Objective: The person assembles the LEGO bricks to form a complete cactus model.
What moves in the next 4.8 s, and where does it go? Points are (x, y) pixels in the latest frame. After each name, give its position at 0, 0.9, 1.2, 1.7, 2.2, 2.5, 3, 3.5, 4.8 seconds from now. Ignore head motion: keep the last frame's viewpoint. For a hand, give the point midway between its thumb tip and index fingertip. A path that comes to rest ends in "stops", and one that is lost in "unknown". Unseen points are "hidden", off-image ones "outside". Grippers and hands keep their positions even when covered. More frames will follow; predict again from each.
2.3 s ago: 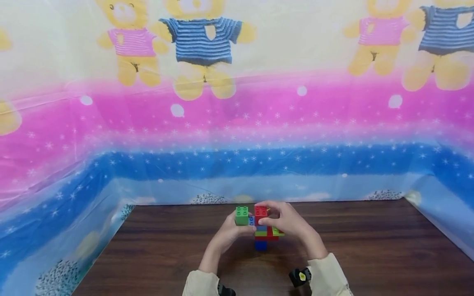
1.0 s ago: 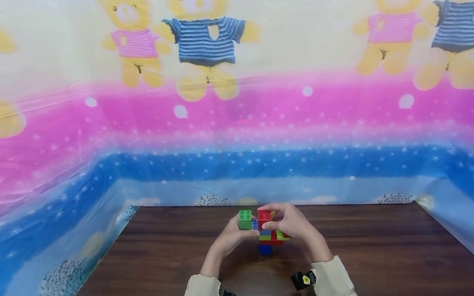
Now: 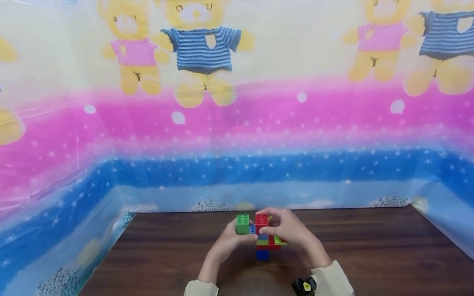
right hand: (252, 217) (267, 202) (271, 202) (273, 210) (268, 215) (267, 214) (261, 212) (262, 212) (266, 214)

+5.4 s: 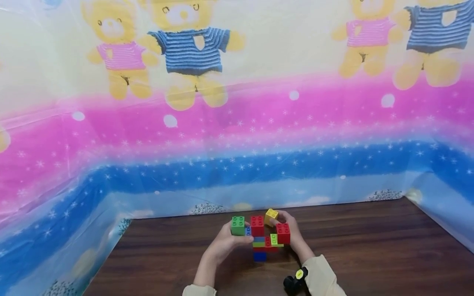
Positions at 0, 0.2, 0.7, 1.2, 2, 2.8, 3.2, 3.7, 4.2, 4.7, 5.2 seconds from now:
yellow square LEGO brick: (272, 216) (274, 216) (276, 216) (280, 213) (277, 205) (260, 210) stops
right hand: (267, 212) (269, 212) (271, 211) (275, 207) (272, 201) (252, 206) stops

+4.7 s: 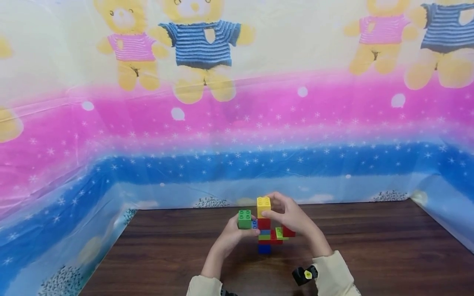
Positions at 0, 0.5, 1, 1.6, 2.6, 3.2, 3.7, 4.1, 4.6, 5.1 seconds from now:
multicolored LEGO cactus model: (264, 237) (265, 236) (265, 236) (265, 236) (265, 233) (267, 233) (270, 232) (274, 233) stops
red square LEGO brick: (264, 224) (264, 224) (264, 224) (264, 223) (264, 220) (267, 218) (272, 214) stops
yellow square LEGO brick: (264, 206) (264, 207) (263, 207) (264, 207) (264, 203) (267, 200) (273, 197) stops
left hand: (252, 219) (253, 219) (252, 219) (253, 219) (251, 214) (252, 214) (252, 212) (253, 207) (257, 211) (257, 212)
right hand: (256, 203) (257, 204) (256, 204) (256, 204) (257, 199) (263, 195) (269, 191) (271, 187) (270, 191) (269, 192)

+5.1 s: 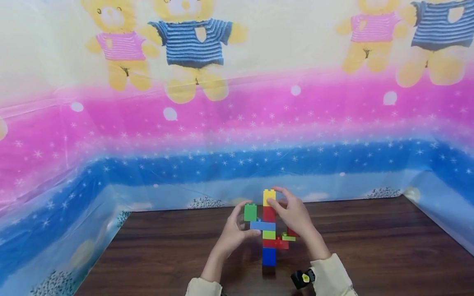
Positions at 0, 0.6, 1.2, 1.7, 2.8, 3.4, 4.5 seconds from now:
multicolored LEGO cactus model: (269, 234) (266, 233) (261, 226) (259, 223) (257, 221) (258, 222) (262, 229)
red square LEGO brick: (269, 215) (266, 213) (259, 207) (254, 207) (255, 206) (256, 209) (259, 217)
yellow square LEGO brick: (269, 198) (266, 196) (257, 192) (251, 195) (252, 196) (255, 200) (258, 209)
left hand: (252, 212) (249, 210) (243, 207) (237, 207) (235, 205) (237, 207) (242, 217)
right hand: (263, 191) (262, 192) (264, 197) (269, 205) (267, 216) (269, 217) (271, 224)

